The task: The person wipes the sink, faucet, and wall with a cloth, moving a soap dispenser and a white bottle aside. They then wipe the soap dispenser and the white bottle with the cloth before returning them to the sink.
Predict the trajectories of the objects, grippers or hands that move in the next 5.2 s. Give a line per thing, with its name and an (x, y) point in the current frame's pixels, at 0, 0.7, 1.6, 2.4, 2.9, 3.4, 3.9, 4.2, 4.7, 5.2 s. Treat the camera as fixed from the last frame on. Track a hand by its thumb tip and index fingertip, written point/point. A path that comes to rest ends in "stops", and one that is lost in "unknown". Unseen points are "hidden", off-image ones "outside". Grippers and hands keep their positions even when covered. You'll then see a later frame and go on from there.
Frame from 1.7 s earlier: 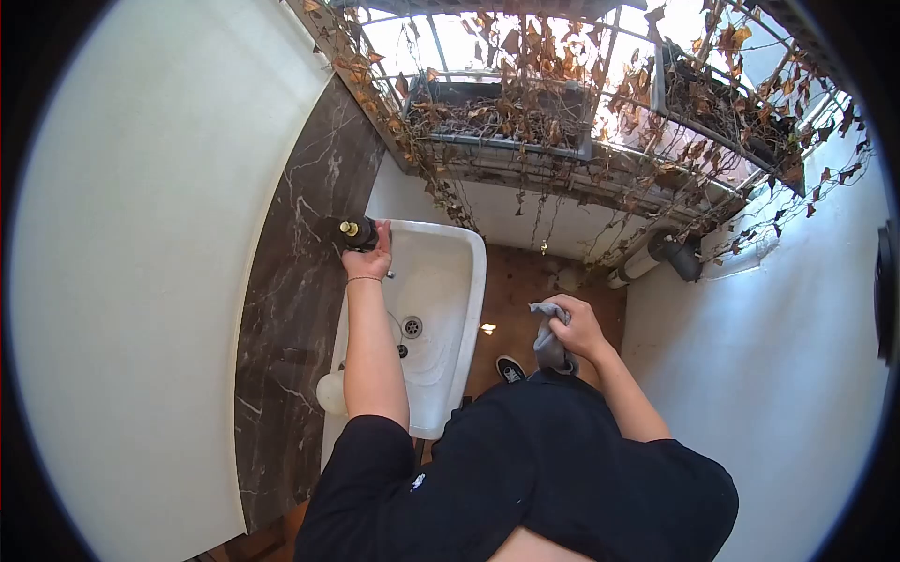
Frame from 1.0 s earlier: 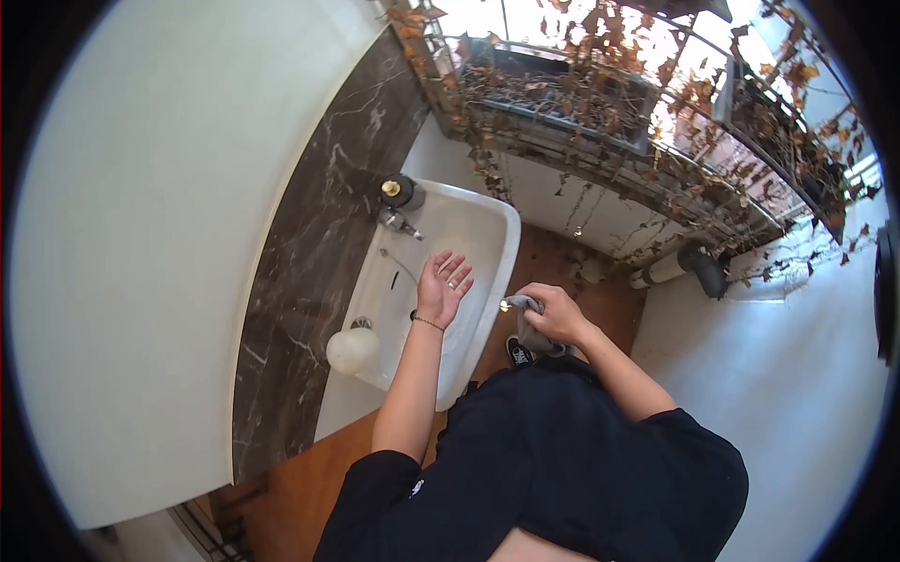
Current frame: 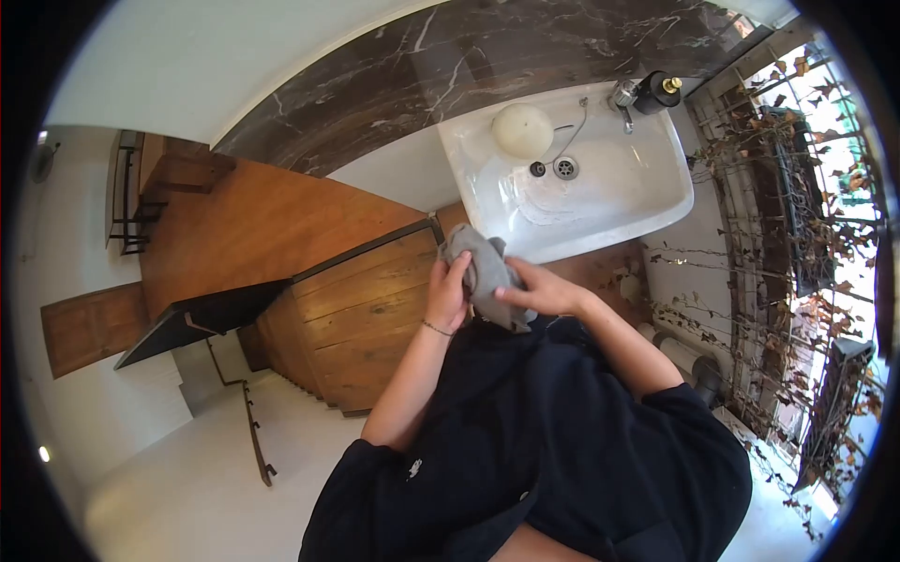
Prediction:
black soap dispenser with gold pump: (657, 93) (657, 93) (657, 93) (657, 93) (657, 93) (657, 93) (664, 90) (650, 154) (603, 254) (595, 262)
grey cloth: (485, 277) (464, 350) (596, 318) (663, 266) (684, 146) (684, 151) (678, 150) (662, 119) (685, 181) (648, 91)
left hand: (467, 249)/(472, 240) (409, 331)/(417, 319) (589, 314)/(593, 319) (634, 272)/(634, 267) (610, 280)/(612, 275) (674, 130)/(649, 87) (683, 103)/(669, 67) (674, 175)/(639, 134) (625, 270)/(587, 248) unknown
right hand: (498, 288)/(499, 256) (522, 322)/(510, 309) (613, 270)/(616, 249) (671, 265)/(665, 235) (676, 152)/(691, 140) (677, 175)/(694, 144) (673, 169)/(689, 144) (661, 121)/(673, 103) (684, 188)/(693, 167) (649, 90)/(659, 83)

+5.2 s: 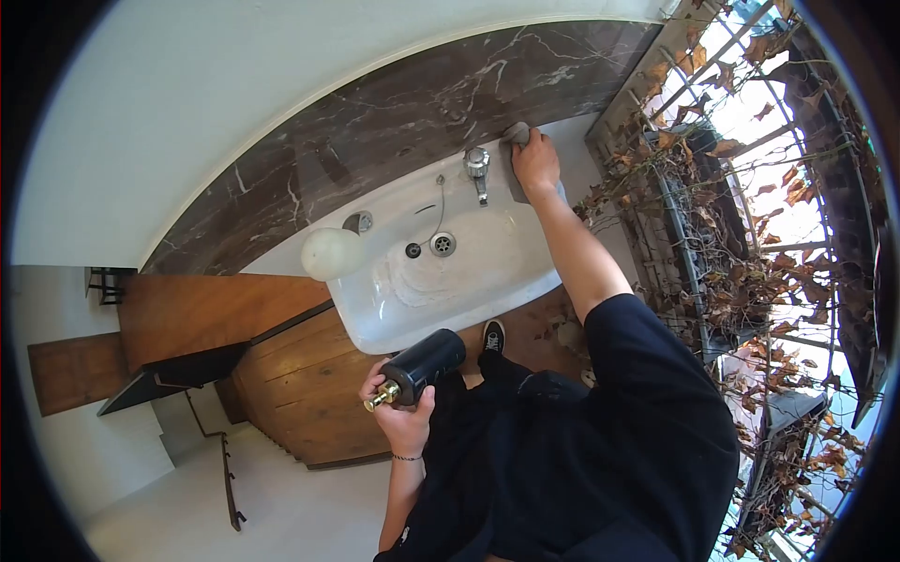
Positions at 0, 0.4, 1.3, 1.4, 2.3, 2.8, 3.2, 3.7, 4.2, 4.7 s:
black soap dispenser with gold pump: (427, 356) (418, 363) (414, 371) (417, 370) (407, 371) (344, 398) (317, 409) (304, 415) (294, 431) (286, 431)
grey cloth: (517, 148) (511, 153) (510, 159) (518, 169) (546, 221) (448, 321) (385, 341) (390, 342) (312, 275) (331, 300)
right hand: (517, 147)/(531, 134) (506, 174)/(501, 149) (510, 170)/(513, 137) (522, 185)/(524, 152) (545, 235)/(555, 206) (441, 347)/(436, 318) (403, 367)/(385, 354) (400, 361)/(388, 334) (316, 274)/(314, 247) (330, 323)/(325, 292)

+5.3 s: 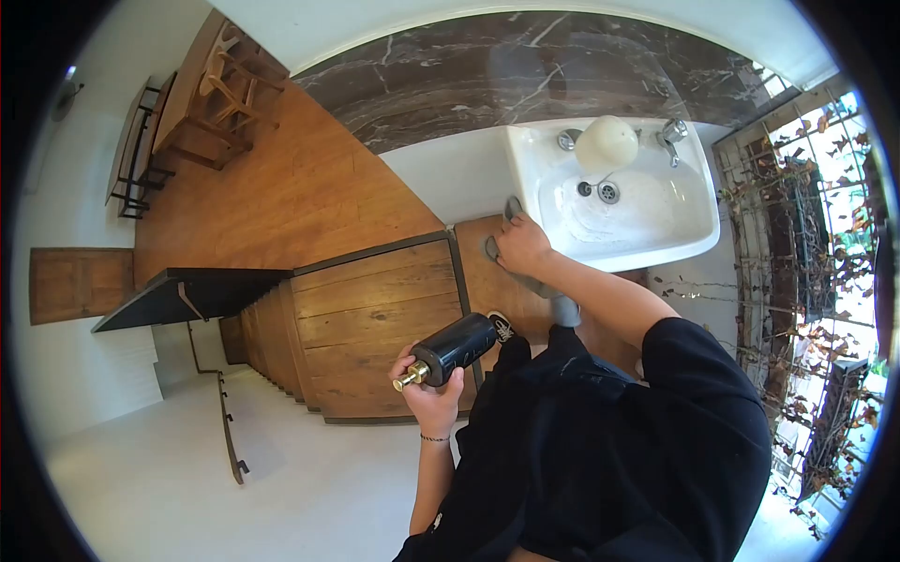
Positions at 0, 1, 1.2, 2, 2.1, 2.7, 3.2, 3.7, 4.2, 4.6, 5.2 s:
black soap dispenser with gold pump: (453, 348) (413, 362) (412, 361) (507, 170) (526, 151) (551, 132) (557, 143) stops
grey cloth: (506, 235) (452, 180) (434, 165) (521, 303) (527, 305) (486, 281) (455, 265) (464, 155) (472, 157) (471, 166) (414, 195)
left hand: (458, 368)/(411, 353) (413, 377)/(370, 370) (412, 378)/(369, 373) (542, 183)/(512, 133) (558, 165)/(535, 115) (560, 150)/(538, 85) (272, 90)/(219, 77) (307, 41)/(257, 3) (314, 58)/(258, 12) (317, 60)/(257, 14) (302, 54)/(248, 19)
right hand: (509, 261)/(505, 235) (481, 159)/(490, 161) (435, 160)/(444, 150) (523, 300)/(521, 277) (530, 304)/(528, 281) (487, 277)/(497, 260) (487, 253)/(476, 254) (454, 150)/(474, 161) (478, 157)/(490, 166) (484, 170)/(500, 179) (433, 192)/(445, 192)

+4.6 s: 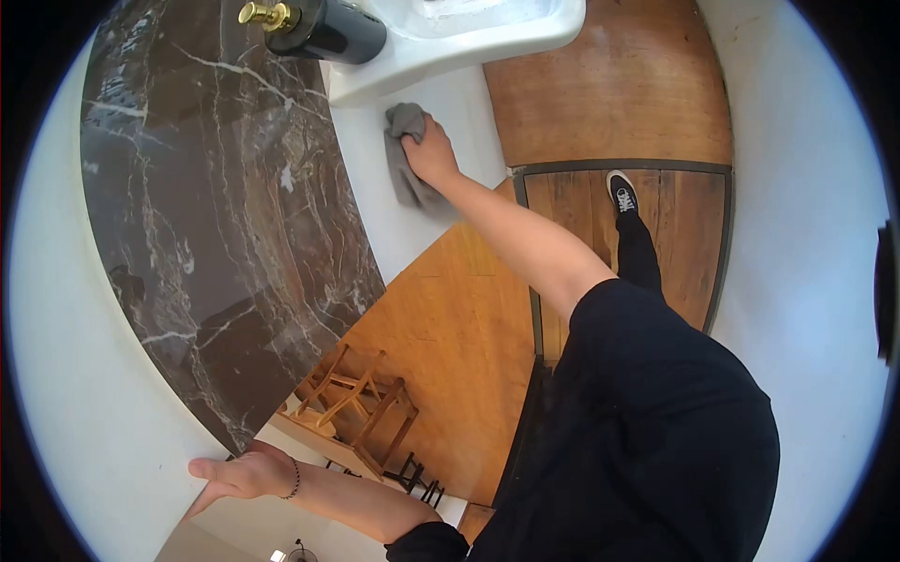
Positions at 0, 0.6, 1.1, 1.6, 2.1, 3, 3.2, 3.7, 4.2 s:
grey cloth: (405, 152) (450, 230) (698, 112) (705, 74) (584, 96) (469, 153) (407, 180) (410, 89) (413, 91)
left hand: (189, 452)/(163, 504) (190, 463)/(173, 508) (426, 346)/(414, 345) (727, 247)/(724, 251) (622, 242)/(623, 243) (564, 224)/(558, 225) (562, 220)/(557, 223) (559, 214)/(555, 215) (560, 209)/(555, 209)
right hand: (410, 133)/(424, 110) (445, 203)/(446, 186) (658, 131)/(636, 117) (728, 120)/(717, 114) (550, 105)/(535, 93) (482, 147)/(482, 158) (410, 169)/(401, 190) (395, 86)/(382, 59) (414, 90)/(398, 85)

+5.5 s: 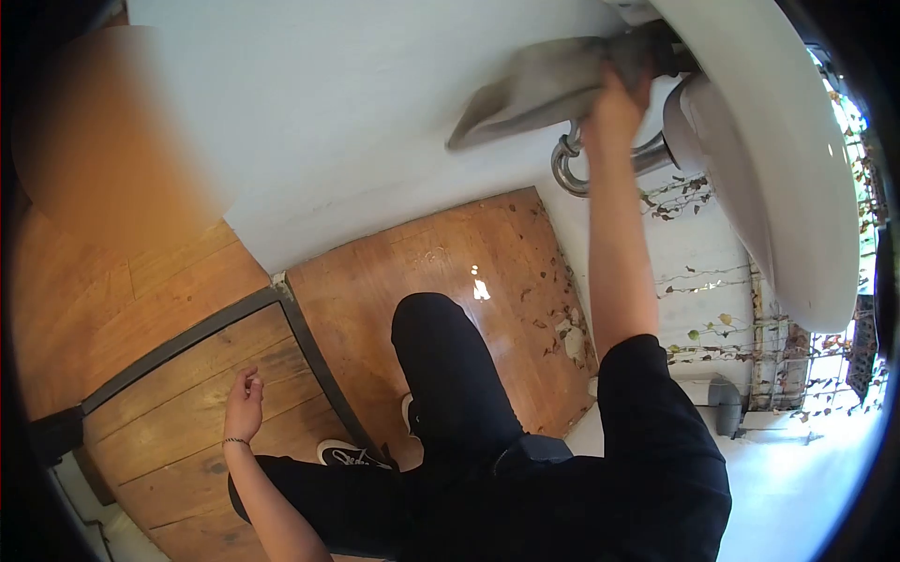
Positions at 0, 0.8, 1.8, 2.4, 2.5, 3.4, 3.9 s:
grey cloth: (555, 81) (586, 178) (495, 142) (531, 150) (526, 155) (500, 189) (501, 211)
left hand: (256, 378)/(254, 367) (255, 367)/(251, 358) (253, 365)/(251, 358) (257, 358)/(254, 351) stops
right hand: (612, 61)/(625, 44) (642, 150)/(660, 151) (547, 128)/(561, 116) (560, 115)/(585, 110) (557, 116)/(579, 112) (540, 178)/(533, 162) (548, 150)/(555, 154)

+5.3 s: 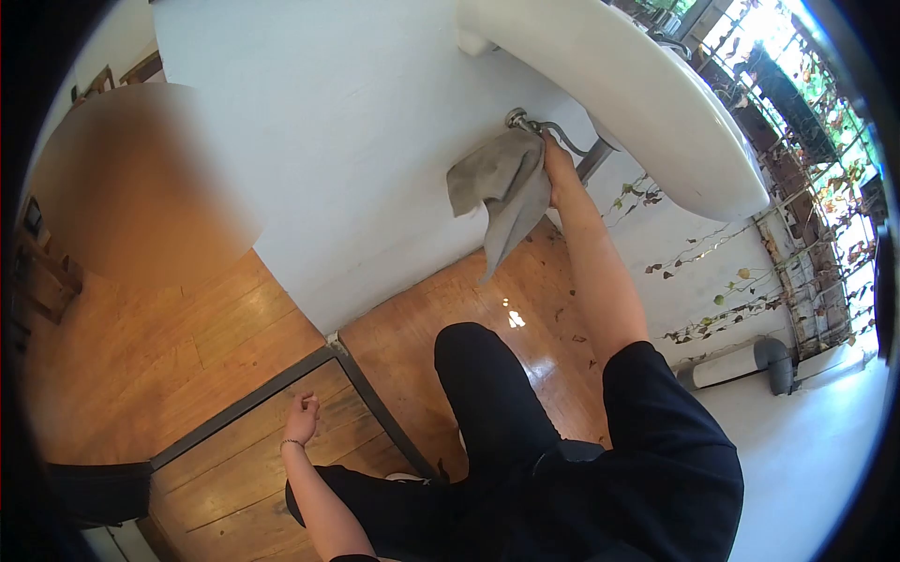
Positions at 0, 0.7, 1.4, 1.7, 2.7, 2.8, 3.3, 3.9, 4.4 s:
grey cloth: (506, 187) (510, 183) (516, 200) (510, 197) (518, 209) (516, 202) (494, 205) (494, 228) (501, 214)
left hand: (314, 393)/(311, 388) (311, 394)/(309, 390) (313, 395)/(311, 393) (316, 391)/(313, 388) (318, 390)/(314, 388) (318, 390)/(314, 387) (316, 394)/(313, 393) (290, 442)/(280, 439) (284, 442)/(279, 444)
right hand: (544, 128)/(524, 139) (540, 119)/(521, 134) (529, 141)/(549, 136) (533, 132)/(543, 138) (528, 135)/(538, 149) (529, 132)/(539, 147) (531, 135)/(532, 136) (532, 154)/(538, 155) (520, 154)/(524, 154)

